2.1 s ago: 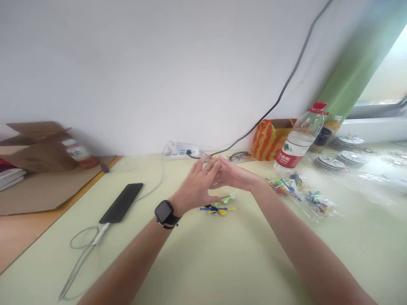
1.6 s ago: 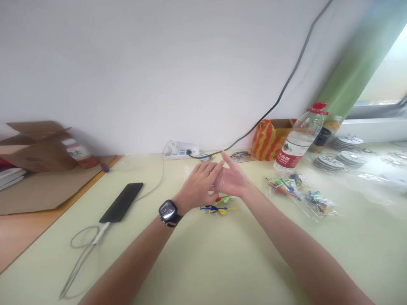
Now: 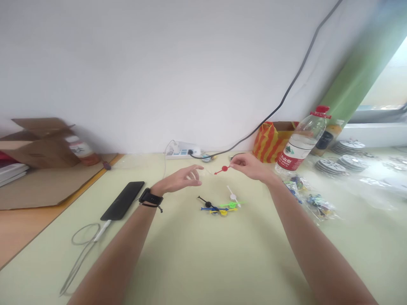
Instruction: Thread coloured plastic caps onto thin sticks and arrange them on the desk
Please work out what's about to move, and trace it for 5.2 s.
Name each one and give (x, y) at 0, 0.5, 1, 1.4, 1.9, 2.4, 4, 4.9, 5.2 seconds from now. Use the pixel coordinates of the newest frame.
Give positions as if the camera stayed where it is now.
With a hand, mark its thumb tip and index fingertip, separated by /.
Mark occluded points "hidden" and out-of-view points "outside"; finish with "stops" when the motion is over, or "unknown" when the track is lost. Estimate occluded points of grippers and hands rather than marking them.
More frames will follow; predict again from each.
small clear zip bag: (202, 178) (205, 178) (202, 181) (200, 183) (202, 182) (203, 181) (206, 178) (200, 190) (208, 173)
red plastic stick with cap: (225, 169) (217, 166) hidden hidden hidden (197, 188) hidden (188, 195) (207, 182)
white plastic stick with cap: (233, 197) (233, 197) (233, 197) (236, 196) (227, 162) (199, 186) hidden (194, 193) (211, 181)
black plastic stick with cap: (208, 204) (208, 204) (208, 204) (208, 204) (208, 204) (208, 204) (211, 179) (194, 197) (213, 181)
left hand: (202, 183)/(205, 170) (207, 182)/(214, 173) (206, 184)/(214, 175) (205, 186)/(211, 178) (207, 183)/(213, 175) (208, 178)/(215, 171) (212, 185)/(220, 170) (202, 178)/(205, 169) (202, 170)/(203, 159)
right hand: (230, 167)/(231, 170) (226, 163)/(222, 163) (226, 168)/(224, 169) (230, 190)/(229, 189) (233, 153)/(234, 152) (224, 162)/(222, 163) (213, 166)/(210, 171) (216, 190)/(211, 179) (218, 169)/(214, 171)

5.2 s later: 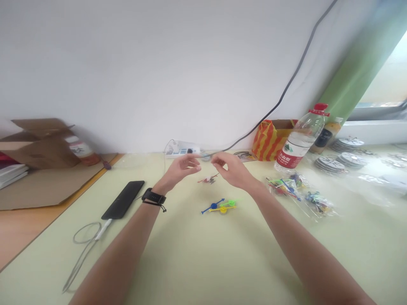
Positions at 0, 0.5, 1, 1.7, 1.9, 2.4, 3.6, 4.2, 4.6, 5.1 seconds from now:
small clear zip bag: (207, 172) (210, 174) (205, 173) (213, 179) (214, 179) (214, 178) (210, 179) (211, 177) (207, 174) (208, 176)
white plastic stick with cap: (209, 180) (205, 177) (202, 175) (211, 182) (212, 183) (211, 182) hidden hidden hidden hidden
blue plastic stick with cap: (214, 206) (214, 206) (207, 209) (220, 175) (221, 155) (220, 160) (208, 180) (209, 180) (202, 177) (202, 178)
left hand: (201, 169)/(201, 158) (212, 185)/(213, 180) (210, 182)/(210, 175) (220, 190)/(219, 183) (221, 192)/(221, 184) (220, 191)/(219, 182) (219, 190)/(215, 185) (219, 188)/(217, 177) (214, 178)/(213, 175) (216, 185)/(213, 175)
right hand: (217, 167)/(213, 169) (218, 165)/(213, 161) (211, 208)/(208, 209) (217, 168)/(215, 165) (225, 150)/(225, 148) (223, 158)/(222, 160) (213, 172)/(208, 168) (218, 167)/(217, 172) (227, 173)/(226, 172) (240, 198)/(238, 198)

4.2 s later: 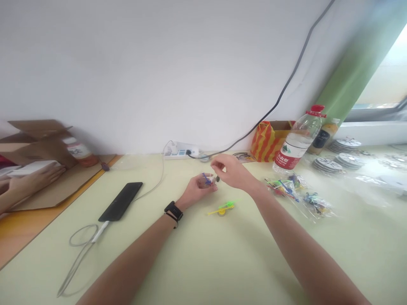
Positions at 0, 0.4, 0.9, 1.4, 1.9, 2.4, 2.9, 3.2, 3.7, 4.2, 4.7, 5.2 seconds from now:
black plastic stick with cap: (218, 179) (209, 175) (210, 177) (211, 178) (209, 177) (211, 179) (209, 177) (207, 176) (209, 177) (211, 178) (214, 182) (216, 186)
blue plastic stick with cap: (208, 181) (200, 178) (201, 179) (200, 180) (199, 179) (201, 181) (199, 179) (198, 178) (199, 179) (201, 180) (204, 183) (207, 185)
green plastic stick with cap: (230, 205) (230, 205) (230, 200) (229, 199) (229, 199) (229, 199) (229, 199) (229, 199) (229, 199) (229, 198) (230, 159) (227, 161)
left hand: (218, 189)/(215, 178) (213, 180)/(212, 176) (214, 186)/(212, 176) (214, 187)/(212, 177) (213, 187)/(212, 178) (214, 187)/(213, 181) (213, 184)/(212, 178) (212, 181)/(211, 177) (213, 183)/(211, 179) (214, 185)/(212, 179) (218, 189)/(216, 183) (220, 195)/(218, 185)
right hand: (217, 168)/(215, 173) (225, 175)/(224, 173) (238, 199)/(237, 199) (220, 185)/(220, 186) (217, 182)/(218, 182) (214, 180)/(216, 182) (214, 183)/(217, 183) (215, 181)/(218, 183) (221, 177)/(222, 180) (239, 197)/(237, 195) (240, 158)/(236, 160) (232, 154)/(228, 154)

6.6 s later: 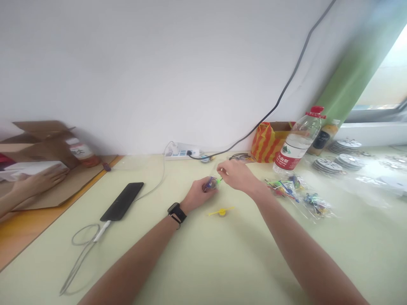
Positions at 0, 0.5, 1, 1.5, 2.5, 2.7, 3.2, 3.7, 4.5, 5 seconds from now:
small clear zip bag: (213, 181) (215, 179) (209, 180) (204, 176) (210, 179) (210, 180) (212, 179) (211, 180) (205, 179) (204, 179)
blue plastic stick with cap: (209, 186) (212, 179) (206, 182) (199, 178) (206, 184) (206, 184) (207, 184) (206, 178) (198, 182) (198, 184)
green plastic stick with cap: (218, 180) (220, 179) (213, 181) (207, 176) (211, 182) (212, 181) (213, 183) (213, 182) (208, 181) (202, 185)
yellow plastic stick with cap: (222, 213) (222, 213) (222, 213) (222, 214) (219, 166) (218, 169) (216, 179) (216, 180) (209, 179) (208, 182)
left hand: (219, 191)/(215, 188) (219, 192)/(216, 180) (218, 189)/(216, 184) (213, 184)/(209, 181) (217, 188)/(212, 188) (216, 188)/(211, 189) (218, 190)/(213, 189) (215, 183)/(215, 178) (199, 161)/(200, 161) (208, 165)/(207, 165)
right hand: (223, 171)/(222, 176) (216, 166)/(223, 173) (213, 165)/(214, 167) (218, 218)/(212, 214) (222, 159)/(220, 160) (223, 163)/(218, 159) (222, 166)/(220, 162) (226, 159)/(225, 161) (220, 193)/(220, 194) (212, 176)/(209, 169)

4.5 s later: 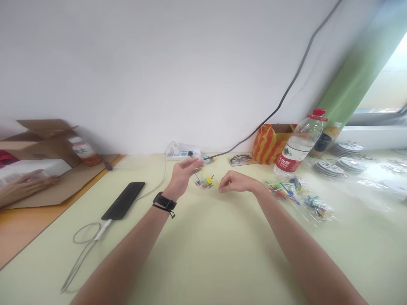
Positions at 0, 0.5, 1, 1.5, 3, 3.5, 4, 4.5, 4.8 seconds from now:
small clear zip bag: (206, 180) (206, 179) (208, 177) (222, 175) (214, 198) (216, 210) (217, 221) stops
red plastic stick with cap: hidden hidden hidden hidden (206, 205) (205, 222) (208, 240) (211, 229) (213, 230)
blue plastic stick with cap: (199, 182) (199, 184) (202, 181) (218, 179) (207, 198) (210, 210) (209, 231) (208, 221) (210, 222)
green plastic stick with cap: (209, 181) (204, 186) (210, 181) (225, 179) (216, 198) (219, 210) (222, 223) (219, 219) (220, 221)
yellow plastic stick with cap: (211, 180) (210, 182) (214, 179) (229, 176) (222, 198) (226, 210) (226, 230) (225, 220) (227, 220)
left hand: (201, 161)/(202, 161) (210, 166)/(209, 165) (207, 170)/(207, 172) (199, 162)/(200, 150) (208, 194)/(206, 193) (214, 200)/(213, 196) (214, 200)/(213, 201) (207, 196)/(212, 197) (212, 198)/(212, 192)
right hand: (221, 194)/(221, 195) (213, 176)/(210, 170) (217, 168)/(216, 169) (221, 160)/(223, 165) (215, 181)/(216, 180) (225, 189)/(223, 183) (228, 198)/(227, 196) (232, 195)/(228, 199) (228, 198)/(226, 195)

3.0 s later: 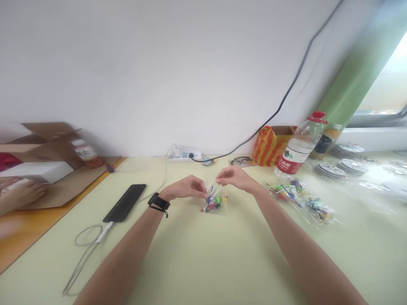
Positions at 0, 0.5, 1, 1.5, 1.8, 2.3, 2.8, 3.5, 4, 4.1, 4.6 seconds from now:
small clear zip bag: (216, 200) (217, 213) (219, 223) (217, 221) (218, 221) (220, 228) (216, 229) (219, 221) (218, 218) (218, 217) (219, 220)
red plastic stick with cap: (207, 208) (206, 224) (210, 243) (212, 232) (214, 233) (216, 241) (205, 243) (215, 232) (208, 232) (214, 227) (213, 230)
white plastic stick with cap: hidden hidden (217, 227) hidden hidden hidden hidden hidden (214, 219) hidden hidden
blue plastic stick with cap: (209, 200) (211, 212) (210, 234) (209, 223) (211, 224) (212, 231) (209, 229) (210, 223) stops
green plastic stick with cap: (218, 200) (221, 213) (223, 226) (220, 222) (221, 223) (222, 230) (220, 229) (221, 221) (220, 218) (221, 216) (222, 220)
yellow plastic stick with cap: (223, 200) (227, 213) (227, 233) (226, 222) (228, 222) (230, 228) (227, 228) (228, 221) (225, 216) (227, 215) (229, 221)
left hand: (209, 197)/(207, 195) (215, 202)/(215, 198) (215, 202)/(214, 204) (208, 198)/(213, 199) (213, 200)/(213, 194) (216, 204)/(218, 204) (216, 204)/(216, 207) (210, 201)/(214, 200) (211, 200)/(211, 200) (209, 199)/(210, 199) (215, 204)/(216, 199)
right hand: (216, 184)/(217, 183) (227, 192)/(224, 185) (229, 201)/(228, 199) (233, 197)/(229, 201) (229, 200)/(227, 197) (227, 201)/(228, 206) (226, 207)/(225, 206) (231, 200)/(227, 200) (230, 199)/(229, 200) (231, 198)/(229, 200) (229, 200)/(226, 201)

